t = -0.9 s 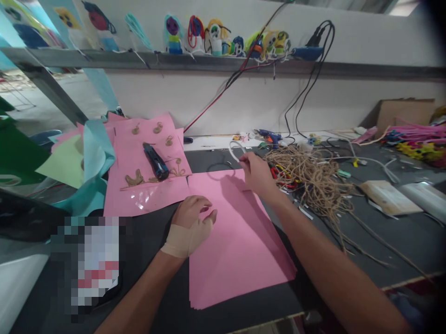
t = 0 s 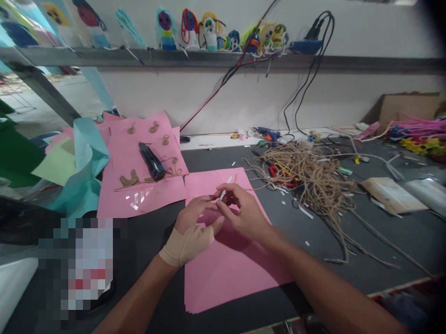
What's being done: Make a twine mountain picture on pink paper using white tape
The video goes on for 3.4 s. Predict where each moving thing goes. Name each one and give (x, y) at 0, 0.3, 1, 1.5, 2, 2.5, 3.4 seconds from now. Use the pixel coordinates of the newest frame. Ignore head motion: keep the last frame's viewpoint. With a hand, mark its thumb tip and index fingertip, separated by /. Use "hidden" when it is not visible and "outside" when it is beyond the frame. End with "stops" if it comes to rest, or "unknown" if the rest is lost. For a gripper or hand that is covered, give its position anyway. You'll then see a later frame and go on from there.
left hand: (221, 217)/(221, 210) (221, 219)/(223, 211) (219, 222)/(223, 211) (218, 213)/(217, 203) (220, 213)/(222, 205) (222, 214)/(225, 203) (222, 213)/(219, 201)
right hand: (221, 203)/(216, 190) (221, 203)/(214, 193) (220, 202)/(213, 189) (220, 204)/(218, 184) (222, 206)/(216, 179) (224, 204)/(222, 172) (273, 182)/(270, 180)

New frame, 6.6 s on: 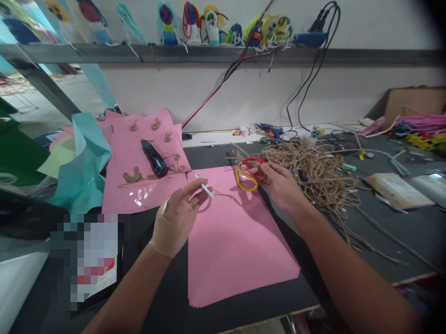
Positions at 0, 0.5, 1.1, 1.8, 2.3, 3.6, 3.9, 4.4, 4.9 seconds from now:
white tape roll: (205, 187) (203, 196) (205, 195) (209, 192) (212, 192) (212, 194) (210, 193) (204, 193) (205, 193)
scissors with red and yellow handles: (248, 173) (231, 185) (229, 184) (229, 184) (229, 184) (231, 189) (232, 187) (258, 171) (258, 192)
left hand: (184, 189)/(201, 182) (193, 194)/(203, 182) (208, 196)/(217, 194) (230, 220)/(231, 207) (229, 222)/(231, 208) (231, 222)/(232, 202) (216, 206)/(220, 191) (193, 191)/(207, 178) (182, 186)/(207, 177)
right hand: (260, 164)/(258, 168) (247, 173)/(245, 183) (272, 161)/(271, 159) (228, 201)/(224, 196) (230, 200)/(229, 199) (238, 195)/(241, 195) (237, 193)/(243, 188) (253, 179)/(258, 171) (254, 196)/(252, 189)

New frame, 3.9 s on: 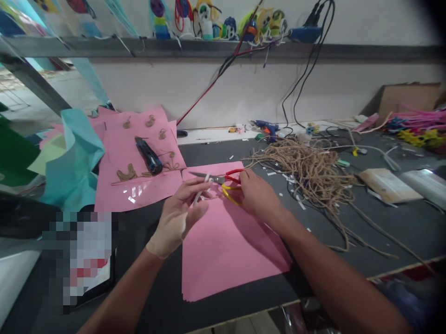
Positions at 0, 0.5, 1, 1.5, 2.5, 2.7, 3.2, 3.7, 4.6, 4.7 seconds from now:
white tape roll: (202, 189) (196, 189) (197, 189) (200, 193) (197, 198) (194, 198) (192, 200) (207, 202) (199, 199) (200, 199)
scissors with red and yellow handles: (226, 183) (251, 167) (251, 187) (249, 189) (243, 188) (243, 186) (243, 181) (257, 176) (264, 183) (264, 183)
short piece of twine: hidden (225, 176) (225, 176) (225, 176) (225, 176) (225, 176) (225, 176) (225, 176) (231, 153) (231, 152)
left hand: (208, 202)/(213, 187) (184, 187)/(200, 174) (173, 182)/(200, 173) (184, 189)/(206, 174) (211, 211)/(212, 181) (210, 208)/(211, 180) (211, 210)/(212, 179) (227, 228)/(224, 190) (225, 227)/(225, 202) (224, 225)/(224, 203)
right hand: (231, 190)/(237, 184) (247, 175)/(253, 168) (248, 192)/(247, 185) (247, 197)/(245, 187) (244, 195)/(240, 184) (243, 193)/(240, 182) (242, 186)/(246, 179) (254, 174)/(257, 172) (243, 156)/(241, 155) (243, 153)/(241, 153)

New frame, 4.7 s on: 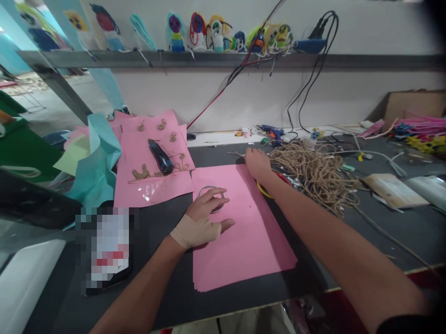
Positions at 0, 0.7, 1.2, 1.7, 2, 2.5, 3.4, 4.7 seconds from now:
white tape roll: (210, 198) (210, 196) (209, 192) (199, 185) stops
short strip of white tape: hidden (228, 192) (243, 210) (242, 199) (228, 203) (228, 200) (225, 198) (225, 198)
left hand: (232, 223)/(232, 202) (234, 221)/(234, 203) (228, 213)/(225, 206) (218, 204)/(213, 195) (219, 204)/(217, 197) (216, 197)/(216, 194) (218, 202)/(217, 196) (223, 208)/(225, 202)
right hand: (249, 156)/(247, 155) (231, 193)/(232, 194) (246, 199)/(248, 201) (242, 188)/(245, 189) (233, 201)/(233, 197) (233, 201)/(233, 198) (230, 199)/(229, 197) (232, 199)/(229, 196)

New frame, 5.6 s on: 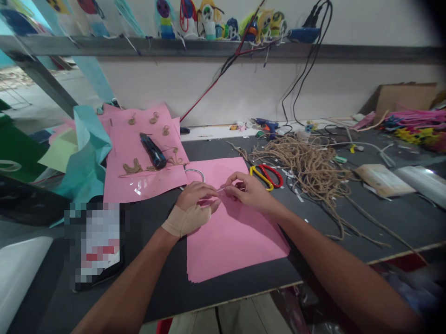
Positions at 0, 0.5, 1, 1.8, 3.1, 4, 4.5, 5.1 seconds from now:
short strip of white tape: (220, 189) (219, 190) (219, 192) (194, 226) (191, 208) (196, 206) stops
left hand: (218, 200)/(220, 198) (217, 196)/(218, 193) (207, 187)/(207, 185) (200, 182)/(199, 182) (192, 177)/(191, 176) (193, 176)/(190, 177) (202, 184)/(199, 189) (209, 194)/(207, 191)
right hand: (226, 189)/(227, 188) (225, 190)/(226, 189) (224, 194)/(224, 191) (195, 224)/(198, 224) (197, 209)/(194, 207) (220, 189)/(226, 186) (222, 219)/(221, 188) (219, 253)/(212, 232)

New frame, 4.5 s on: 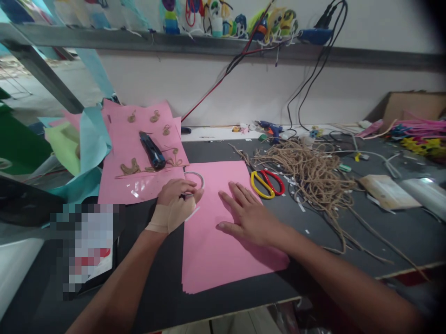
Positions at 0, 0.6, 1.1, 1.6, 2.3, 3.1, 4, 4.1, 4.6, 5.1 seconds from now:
scissors with red and yellow handles: (265, 181) (265, 181) (265, 181) (265, 181) (265, 181) (258, 180) (258, 162) (253, 174) (243, 185) (241, 186)
left hand: (201, 190)/(198, 194) (209, 200)/(206, 196) (206, 200)/(203, 194) (212, 202)/(212, 189) (209, 203)/(210, 191) (215, 208)/(217, 195) (179, 178)/(194, 168) (177, 178)/(191, 166) (183, 184)/(198, 167) (181, 185)/(199, 166)
right hand: (221, 227)/(221, 193) (216, 264)/(210, 241) (226, 280)/(210, 269) (214, 186)/(211, 172) (220, 187)/(218, 186) (258, 180)/(267, 176) (250, 173)/(260, 155) (247, 181)/(250, 167) (242, 192)/(240, 182) (241, 193)/(237, 180)

